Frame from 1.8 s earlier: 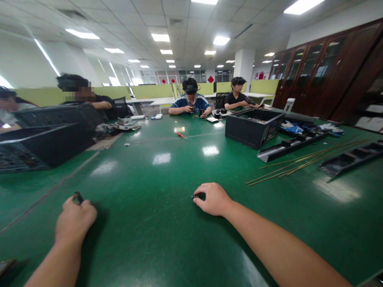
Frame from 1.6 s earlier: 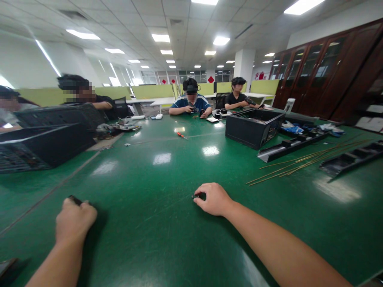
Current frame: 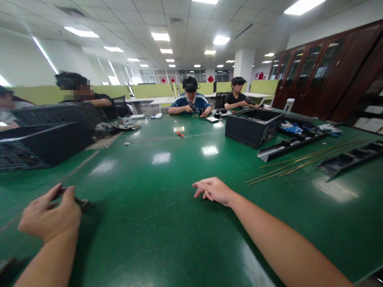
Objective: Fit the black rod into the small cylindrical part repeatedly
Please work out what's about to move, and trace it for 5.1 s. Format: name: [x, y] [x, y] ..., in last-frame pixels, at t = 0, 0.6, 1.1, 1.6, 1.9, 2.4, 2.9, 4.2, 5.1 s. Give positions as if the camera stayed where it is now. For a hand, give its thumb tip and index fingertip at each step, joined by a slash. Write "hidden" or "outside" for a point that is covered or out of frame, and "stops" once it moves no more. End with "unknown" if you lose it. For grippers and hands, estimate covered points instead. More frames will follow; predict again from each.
black rod with metal cylindrical base: [83, 205] [83, 205] [78, 204] [171, 194] [170, 201] [176, 208] [177, 207] [176, 206] [174, 204]
small black coil spring: hidden [66, 198] [73, 199] [175, 189] [180, 197] [189, 204] [191, 204] [191, 204] [192, 200]
right hand: [195, 183]/[191, 188] [194, 186]/[191, 190] [193, 191]/[190, 189] [190, 214]/[187, 188] [186, 218]/[184, 193] [185, 211]/[184, 206] [186, 209]/[185, 206] [188, 208]/[186, 204] [190, 205]/[189, 201]

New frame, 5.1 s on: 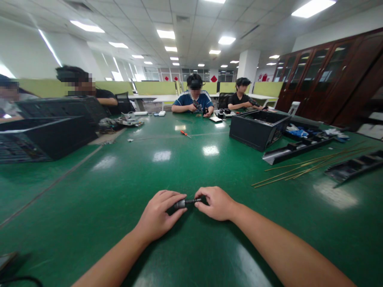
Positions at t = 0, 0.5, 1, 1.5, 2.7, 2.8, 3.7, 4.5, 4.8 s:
black rod with metal cylindrical base: [181, 204] [181, 203] [180, 200] [180, 200] [113, 197] [102, 197] [102, 197] [111, 194] [172, 201]
small black coil spring: [199, 200] [200, 198] [201, 195] [201, 195] [197, 193] [193, 200] [85, 185] [108, 190] [178, 195]
left hand: [183, 209]/[187, 198] [182, 208]/[185, 196] [181, 207]/[183, 195] [181, 207]/[183, 195] [134, 185]/[118, 171] [185, 201]/[186, 188] [97, 181]/[90, 176] [128, 190]/[118, 193] [183, 205]/[175, 198]
right hand: [197, 205]/[195, 201] [198, 203]/[196, 200] [199, 201]/[197, 198] [200, 200]/[197, 197] [196, 196]/[194, 195] [194, 199]/[190, 203] [197, 192]/[194, 198] [196, 197]/[193, 199] [194, 209]/[190, 191]

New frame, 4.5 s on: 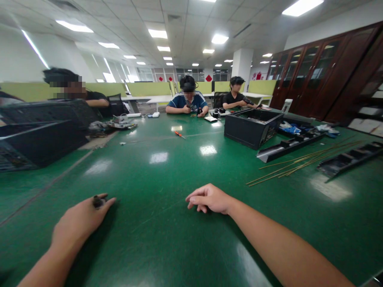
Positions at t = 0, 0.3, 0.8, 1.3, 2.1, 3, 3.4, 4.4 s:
black rod with metal cylindrical base: [98, 203] [164, 206] [176, 217] [176, 217] [176, 218] [174, 216] [173, 215] [170, 212]
small black coil spring: [96, 199] [170, 200] [188, 212] [189, 213] [189, 214] [190, 211] [192, 208] [195, 203]
left hand: [118, 196]/[108, 201] [175, 209]/[167, 203] [184, 223]/[182, 213] [184, 222]/[180, 214] [183, 222]/[180, 215] [181, 222]/[178, 212] [180, 220]/[177, 211] [179, 217]/[173, 208]
right hand: [188, 201]/[185, 202] [186, 213]/[183, 194] [184, 221]/[180, 216] [185, 221]/[182, 217] [186, 221]/[183, 217] [188, 217]/[186, 214] [189, 215]/[187, 212] [191, 209]/[191, 206]

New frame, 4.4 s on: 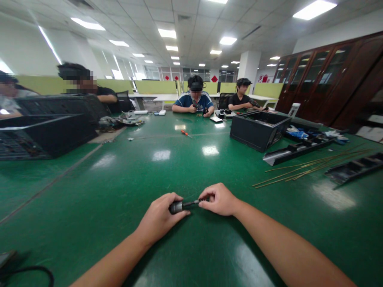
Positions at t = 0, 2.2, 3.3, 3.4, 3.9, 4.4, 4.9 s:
black rod with metal cylindrical base: [179, 206] [97, 208] hidden hidden [182, 211] [181, 207] [184, 209]
small black coil spring: [203, 200] hidden hidden hidden [196, 207] [195, 204] [198, 205]
right hand: [200, 205]/[199, 202] [195, 209]/[188, 207] [195, 216]/[187, 207] [195, 216]/[186, 201] [195, 221]/[189, 201] [195, 213]/[190, 204] [194, 211]/[190, 208]

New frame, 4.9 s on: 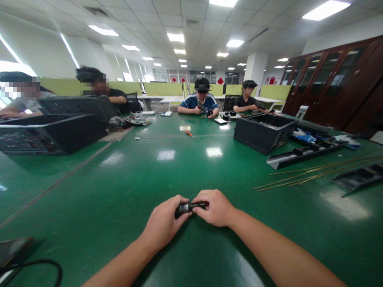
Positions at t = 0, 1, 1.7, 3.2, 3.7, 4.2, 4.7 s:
black rod with metal cylindrical base: [185, 208] [186, 208] [184, 207] [183, 203] [180, 199] [92, 183] [90, 195]
small black coil spring: [199, 205] [200, 205] [200, 204] [204, 200] [204, 196] stops
left hand: [188, 213]/[188, 205] [188, 213]/[188, 205] [187, 212]/[187, 203] [185, 208]/[184, 199] [182, 203]/[180, 195] [100, 182]/[101, 186] [84, 185]/[75, 179]
right hand: [194, 210]/[191, 207] [196, 211]/[193, 208] [197, 209]/[195, 206] [202, 206]/[200, 202] [204, 202]/[202, 199] [204, 202]/[202, 198] [200, 202]/[198, 198]

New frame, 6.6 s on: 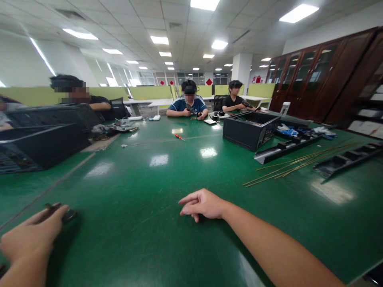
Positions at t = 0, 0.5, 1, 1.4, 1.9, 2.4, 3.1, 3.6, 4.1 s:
black rod with metal cylindrical base: [68, 214] [115, 192] [168, 216] stops
small black coil spring: hidden [113, 185] [182, 214] [186, 213] stops
right hand: [182, 215]/[177, 206] [183, 206]/[179, 197] [184, 224]/[179, 204] [181, 222]/[180, 214] [182, 221]/[180, 216] [182, 221]/[181, 216] [183, 220]/[182, 215] stops

